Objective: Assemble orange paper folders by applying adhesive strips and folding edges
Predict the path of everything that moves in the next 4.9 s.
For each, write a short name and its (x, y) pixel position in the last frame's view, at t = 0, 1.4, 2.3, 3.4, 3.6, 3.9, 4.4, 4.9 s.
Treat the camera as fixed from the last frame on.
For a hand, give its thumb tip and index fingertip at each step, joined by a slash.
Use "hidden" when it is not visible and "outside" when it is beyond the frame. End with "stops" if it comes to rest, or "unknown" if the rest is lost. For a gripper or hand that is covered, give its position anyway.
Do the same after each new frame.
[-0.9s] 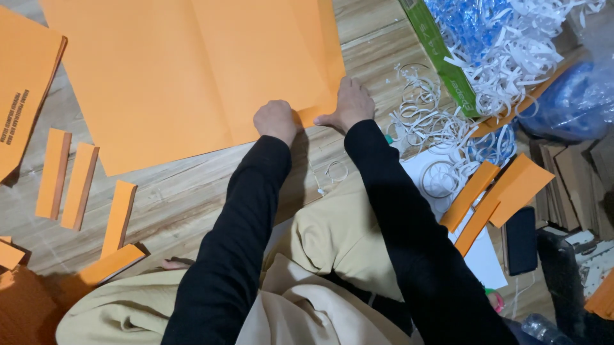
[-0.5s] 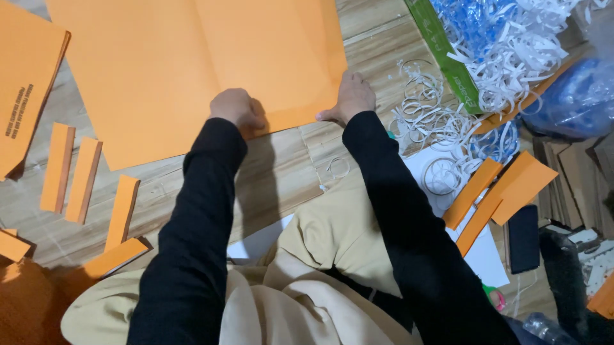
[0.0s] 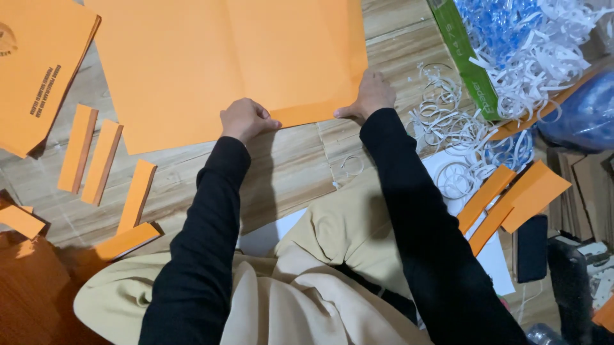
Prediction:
large orange folder sheet: (233, 50) (236, 50) (233, 36) (233, 41) (233, 40) (234, 40) (233, 46) (235, 48)
left hand: (278, 124)/(270, 124) (304, 143)/(306, 124) (186, 128)/(191, 132) (334, 114)/(342, 99) (336, 115)/(343, 106) (347, 99)/(346, 102) (356, 87)/(351, 92) (353, 87)/(348, 91)
right hand: (337, 117)/(366, 82) (318, 142)/(322, 120) (369, 103)/(363, 87) (354, 105)/(380, 82) (360, 101)/(362, 98) (357, 105)/(358, 104) (367, 98)/(362, 94) (363, 105)/(367, 86)

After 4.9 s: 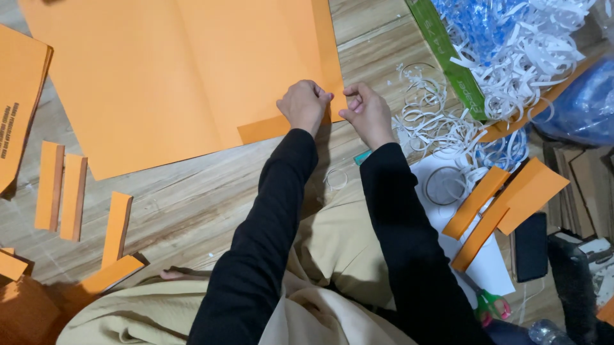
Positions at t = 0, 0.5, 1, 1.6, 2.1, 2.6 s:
left hand: (329, 96)/(324, 101) (328, 96)/(322, 100) (328, 96)/(324, 99) (330, 96)/(325, 99) (330, 97)/(325, 99) (330, 99)/(315, 55)
right hand: (342, 113)/(344, 94) (339, 115)/(345, 93) (342, 108)/(343, 87) (344, 111)/(344, 101) (349, 126)/(351, 128) (334, 95)/(333, 63)

